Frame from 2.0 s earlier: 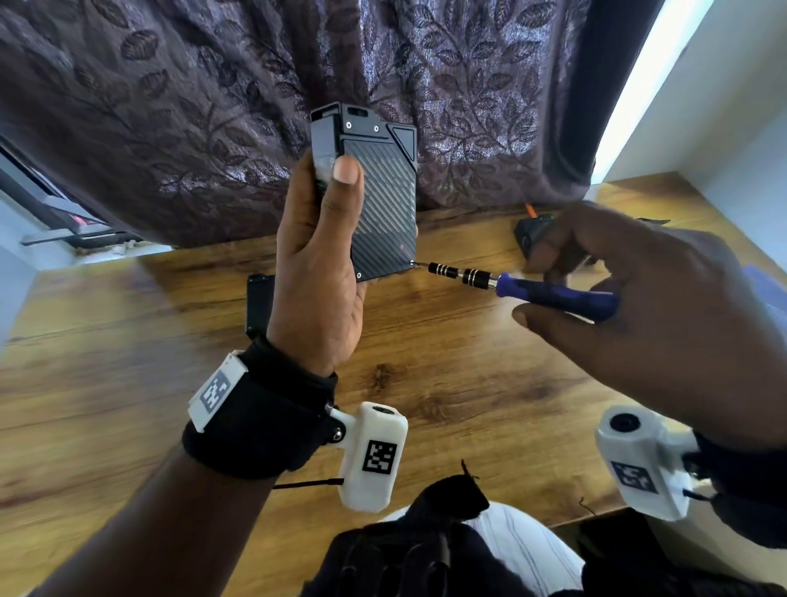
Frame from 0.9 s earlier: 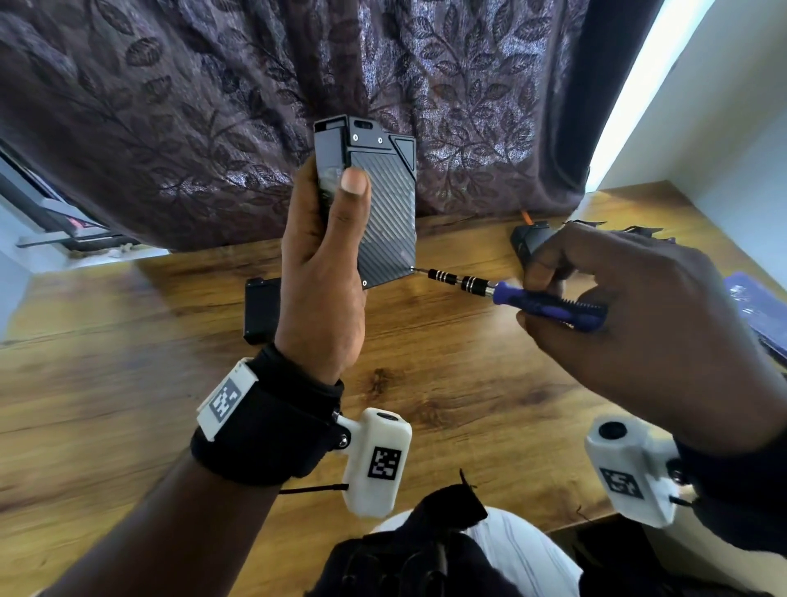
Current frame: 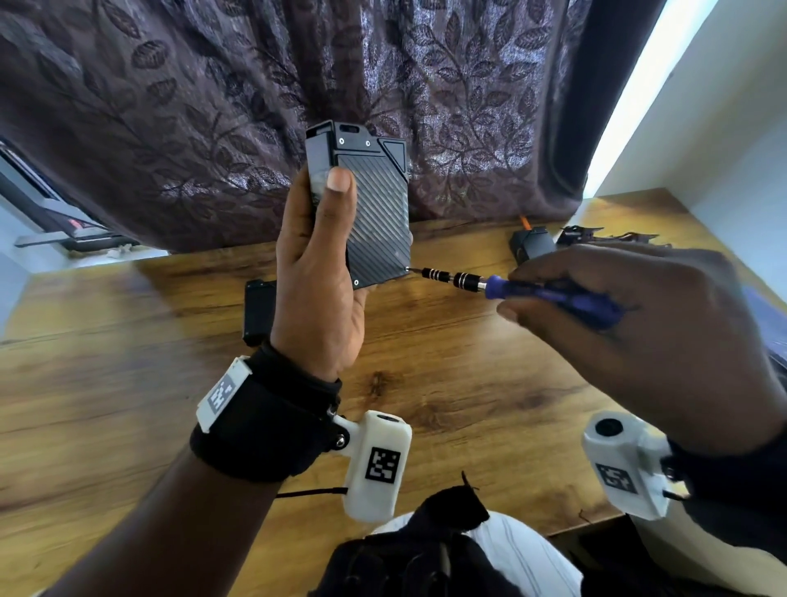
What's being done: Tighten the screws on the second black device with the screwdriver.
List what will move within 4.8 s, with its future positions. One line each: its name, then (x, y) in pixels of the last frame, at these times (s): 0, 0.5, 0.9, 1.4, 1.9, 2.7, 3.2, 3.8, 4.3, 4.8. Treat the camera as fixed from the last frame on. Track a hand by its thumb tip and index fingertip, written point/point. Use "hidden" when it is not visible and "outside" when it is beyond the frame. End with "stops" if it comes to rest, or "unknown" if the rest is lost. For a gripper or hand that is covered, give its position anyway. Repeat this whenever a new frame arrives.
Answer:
black carbon-fiber patterned device: (365, 207) (375, 215) (380, 215) (373, 203) (376, 210) (385, 218) (383, 215) (391, 227) (385, 220) (384, 221)
purple-handled precision screwdriver: (507, 289) (506, 296) (506, 298) (504, 294) (504, 299) (507, 299) (504, 301) (508, 305) stops
left hand: (341, 184)/(353, 166) (352, 191)/(368, 176) (359, 196)/(373, 181) (353, 185)/(370, 168) (362, 189)/(368, 174) (363, 197)/(374, 176) (363, 196)/(372, 176) (370, 206)/(377, 185) (364, 196)/(373, 174) (366, 198)/(374, 176)
right hand: (508, 296)/(514, 284) (496, 318)/(520, 291) (496, 305)/(533, 318) (506, 299)/(537, 330) (503, 297)/(537, 334) (507, 308)/(533, 320) (501, 308)/(524, 326) (505, 305)/(538, 321) (498, 319)/(528, 316) (495, 336)/(525, 312)

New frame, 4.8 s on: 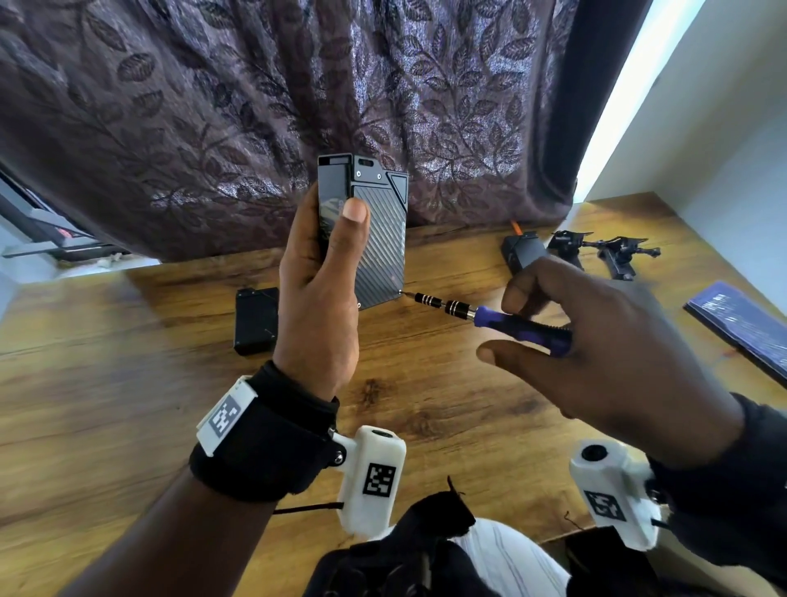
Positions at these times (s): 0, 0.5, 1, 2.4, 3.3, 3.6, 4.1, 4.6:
black carbon-fiber patterned device: (370, 231) (378, 237) (374, 231) (374, 231) (343, 231) stops
purple-handled precision screwdriver: (488, 318) (495, 319) (494, 314) (491, 315) (452, 319) (445, 322) (447, 326) (449, 328)
left hand: (351, 209)/(360, 187) (361, 214)/(369, 192) (356, 209)/(365, 186) (355, 210)/(363, 185) (293, 219)/(333, 201) (289, 222)/(333, 203) (293, 224)/(336, 208) (297, 225)/(339, 209)
right hand: (481, 345)/(511, 321) (495, 349)/(516, 315) (500, 343)/(516, 322) (485, 343)/(513, 324) (464, 337)/(448, 298) (457, 339)/(440, 302) (460, 340)/(444, 304) (463, 341)/(447, 304)

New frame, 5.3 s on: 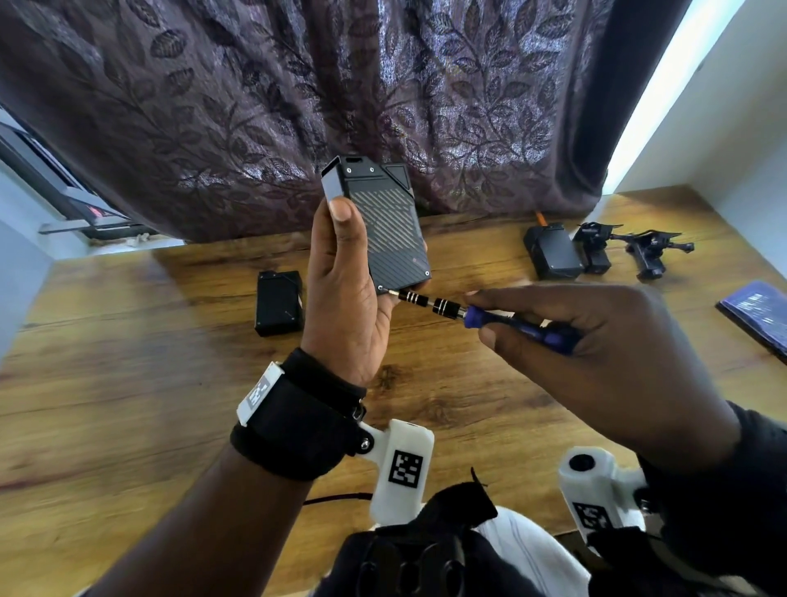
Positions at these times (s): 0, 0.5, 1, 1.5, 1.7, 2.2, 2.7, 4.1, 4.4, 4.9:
black carbon-fiber patterned device: (378, 225) (387, 209) (393, 199) (391, 200) (391, 204) (387, 197) (389, 202) (398, 210) stops
purple-handled precision screwdriver: (477, 316) (492, 296) (494, 296) (492, 294) (492, 294) (485, 300) (479, 298) stops
left hand: (337, 209)/(370, 193) (340, 195)/(384, 169) (352, 181)/(390, 161) (356, 181)/(397, 165) (355, 183)/(396, 165) (353, 175)/(393, 157) (369, 179)/(403, 172) (368, 188)/(407, 176) (365, 190)/(404, 184) (365, 184)/(402, 193)
right hand: (487, 337)/(471, 302) (503, 303)/(513, 313) (501, 306)/(519, 319) (495, 277)/(532, 325) (479, 332)/(517, 290) (484, 331)/(504, 309) (470, 324)/(487, 289) (481, 297)/(501, 326) (475, 331)/(499, 305) (469, 324)/(497, 304)

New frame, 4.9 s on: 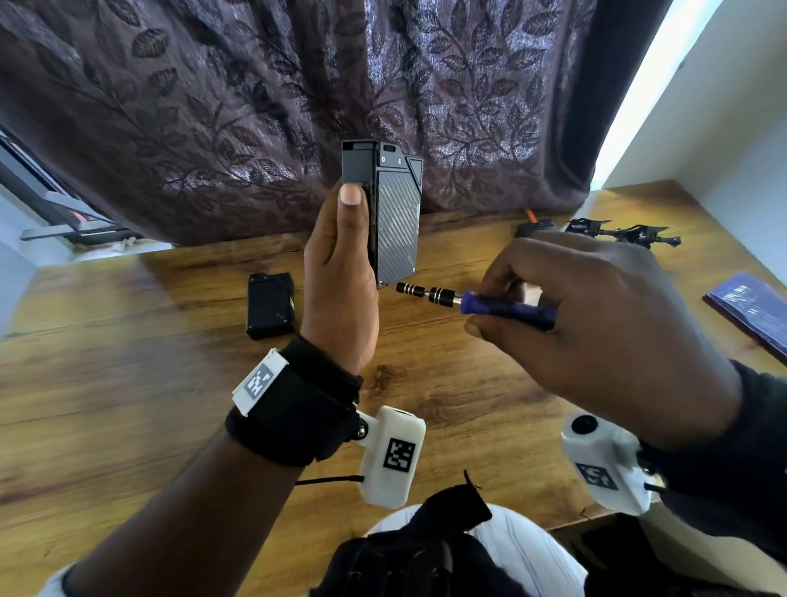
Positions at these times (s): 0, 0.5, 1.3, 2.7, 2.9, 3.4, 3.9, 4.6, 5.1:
black carbon-fiber patterned device: (385, 214) (388, 211) (350, 223) (398, 282) (404, 292) (413, 305) (408, 296) stops
purple-handled precision screwdriver: (471, 303) (473, 300) (513, 248) (481, 245) (445, 256) (433, 285) (505, 275) (497, 274) (497, 279)
left hand: (355, 184)/(393, 193) (355, 185)/(394, 174) (297, 204)/(344, 191) (373, 232)/(407, 232) (385, 248)/(428, 247) (398, 233)/(440, 232) (406, 251)/(389, 230) (405, 232)/(376, 214) (406, 238)/(377, 220)
right hand: (462, 324)/(490, 302) (463, 316)/(484, 296) (507, 269)/(518, 286) (444, 280)/(469, 282) (441, 290)/(469, 284) (454, 300)/(442, 241) (497, 310)/(517, 316) (513, 307)/(509, 268) (510, 308)/(509, 271)

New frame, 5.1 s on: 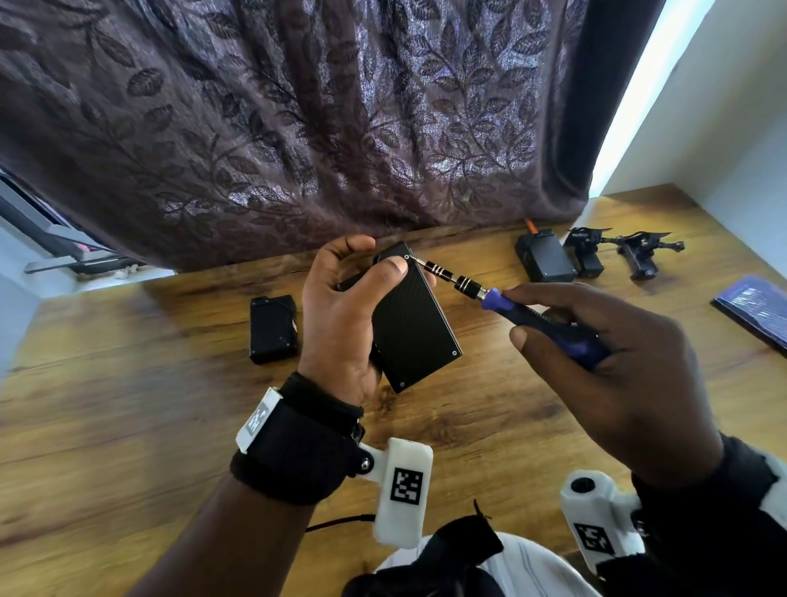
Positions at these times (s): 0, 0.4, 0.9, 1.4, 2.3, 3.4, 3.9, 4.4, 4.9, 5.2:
black carbon-fiber patterned device: (408, 320) (410, 323) (393, 308) (405, 306) (409, 310) (414, 312) (416, 319) (413, 320) (409, 328) (391, 330)
purple-handled precision screwdriver: (499, 303) (500, 307) (507, 299) (536, 289) (536, 290) (537, 294) (535, 300) (535, 302) (523, 309) (516, 307)
left hand: (405, 263)/(375, 245) (409, 268)/(378, 251) (418, 280)/(374, 220) (425, 273)/(402, 232) (434, 272)/(411, 231) (440, 274)/(421, 233) (442, 283)/(422, 242) (442, 283)/(422, 243) (435, 295)/(420, 257) (405, 296)/(395, 261)
right hand: (514, 333)/(512, 295) (520, 341)/(510, 300) (546, 333)/(530, 295) (552, 304)/(548, 312) (527, 309)/(553, 311) (531, 322)/(557, 298) (530, 332)/(549, 299) (525, 334)/(543, 305) (534, 295)/(515, 305) (527, 308)/(507, 297)

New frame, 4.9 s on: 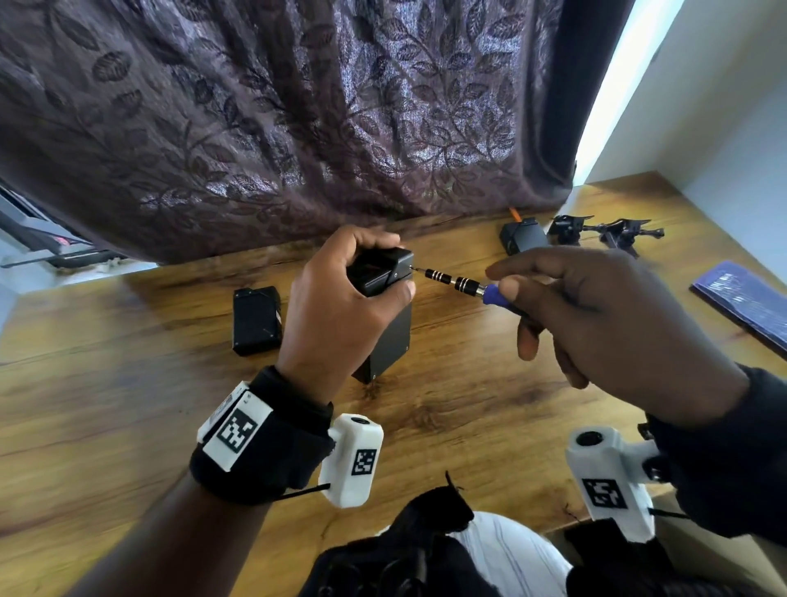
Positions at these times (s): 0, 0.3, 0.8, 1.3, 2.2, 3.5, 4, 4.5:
black carbon-fiber patterned device: (385, 315) (369, 318) (395, 316) (392, 318) (394, 315) (390, 307) (392, 317) (392, 318)
purple-handled precision screwdriver: (493, 294) (485, 291) (471, 299) (472, 303) (500, 302) (487, 301) stops
left hand: (411, 282)/(395, 244) (381, 284)/(371, 249) (384, 280)/(386, 244) (391, 285)/(389, 244) (415, 290)/(408, 237) (410, 284)/(402, 233) (412, 293)/(404, 244) (411, 293)/(403, 245)
right hand: (504, 279)/(486, 290) (496, 292)/(477, 282) (485, 313)/(459, 278) (488, 310)/(458, 284) (497, 332)/(521, 301) (486, 288)/(521, 339) (489, 287)/(521, 332) (489, 292)/(511, 330)

